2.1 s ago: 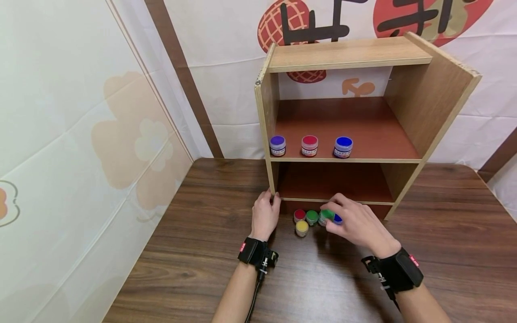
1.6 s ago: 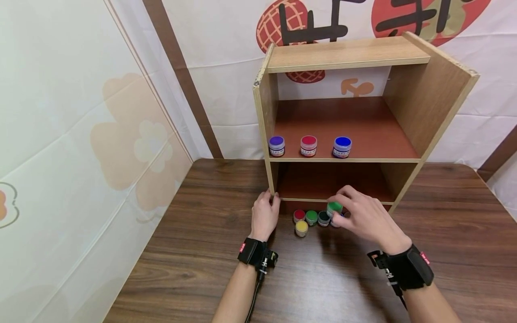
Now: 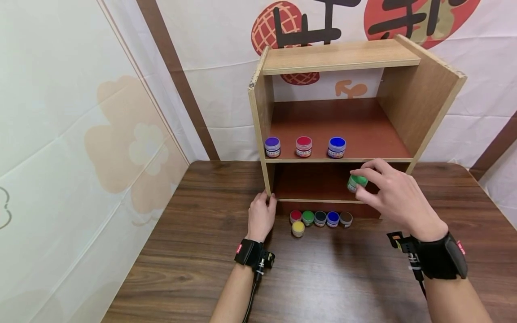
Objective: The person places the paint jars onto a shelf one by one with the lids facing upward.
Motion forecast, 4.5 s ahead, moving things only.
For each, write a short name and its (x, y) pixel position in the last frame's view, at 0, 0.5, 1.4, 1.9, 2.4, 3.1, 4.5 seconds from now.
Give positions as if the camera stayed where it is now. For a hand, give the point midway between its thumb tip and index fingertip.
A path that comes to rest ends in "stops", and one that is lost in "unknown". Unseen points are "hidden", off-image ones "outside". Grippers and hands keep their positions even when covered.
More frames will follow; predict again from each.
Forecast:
light green paint jar: (357, 182) (365, 171) (370, 158) (372, 153) (371, 149) stops
right hand: (345, 182) (353, 171) (359, 157) (360, 151) (360, 147) (359, 146) (285, 227)

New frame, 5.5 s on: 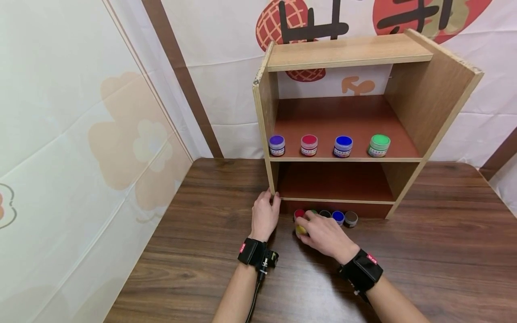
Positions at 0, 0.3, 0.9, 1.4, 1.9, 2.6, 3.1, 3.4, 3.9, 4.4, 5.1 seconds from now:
yellow paint jar: (301, 229) (301, 229) (304, 225) (314, 216) (333, 198) (354, 187) (382, 174) (398, 166) (411, 157) (409, 151) (406, 147)
right hand: (287, 232) (287, 231) (289, 227) (299, 216) (318, 200) (340, 189) (368, 176) (385, 166) (396, 157) (396, 151) (393, 145)

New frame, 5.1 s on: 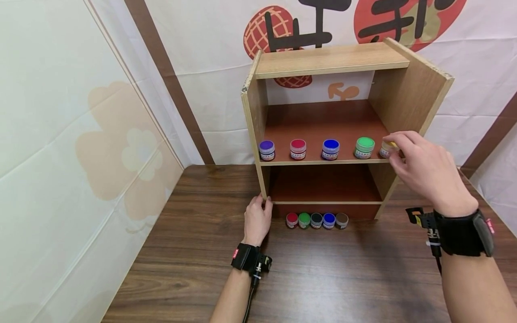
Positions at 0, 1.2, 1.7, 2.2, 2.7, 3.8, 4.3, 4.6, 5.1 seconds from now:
right hand: (377, 147) (379, 146) (358, 162) (302, 202) (285, 219) (277, 222) stops

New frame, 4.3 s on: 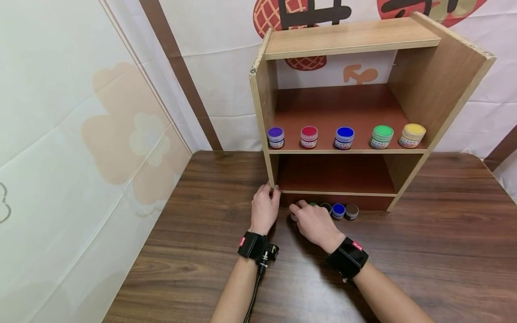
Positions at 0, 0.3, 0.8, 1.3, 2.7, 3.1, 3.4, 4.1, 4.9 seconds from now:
red paint jar: (294, 214) (293, 215) (293, 214) (292, 206) (282, 181) stops
right hand: (284, 215) (282, 215) (282, 215) (280, 207) (270, 181) (269, 181) (269, 180) (290, 182) (304, 212)

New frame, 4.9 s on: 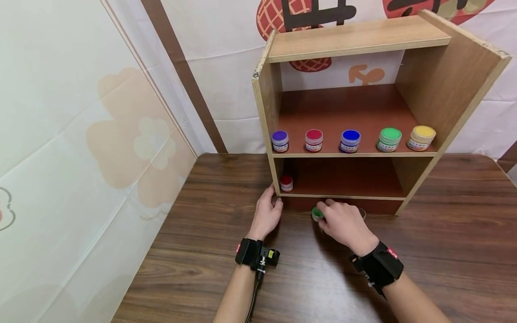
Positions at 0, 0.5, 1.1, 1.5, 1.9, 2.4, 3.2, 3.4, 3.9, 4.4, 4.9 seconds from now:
dark green paint jar: (317, 214) (314, 215) (308, 222) (308, 221) (308, 222) (308, 222) (307, 217) (308, 213) (309, 204) (311, 194) (311, 189)
right hand: (310, 215) (305, 216) (298, 223) (297, 223) (297, 223) (297, 223) (296, 218) (296, 214) (297, 205) (298, 196) (299, 191)

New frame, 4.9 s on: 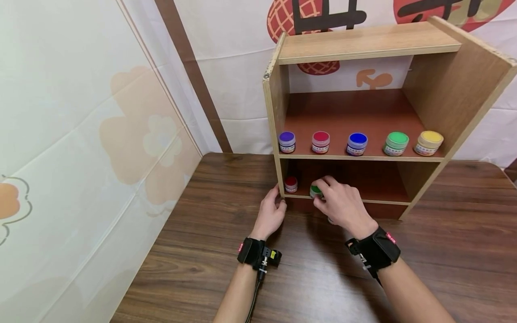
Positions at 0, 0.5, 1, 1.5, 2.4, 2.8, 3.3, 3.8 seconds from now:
right hand: (304, 192) (304, 189) (304, 187) (304, 187) (323, 201) (321, 213) (320, 217) (316, 222)

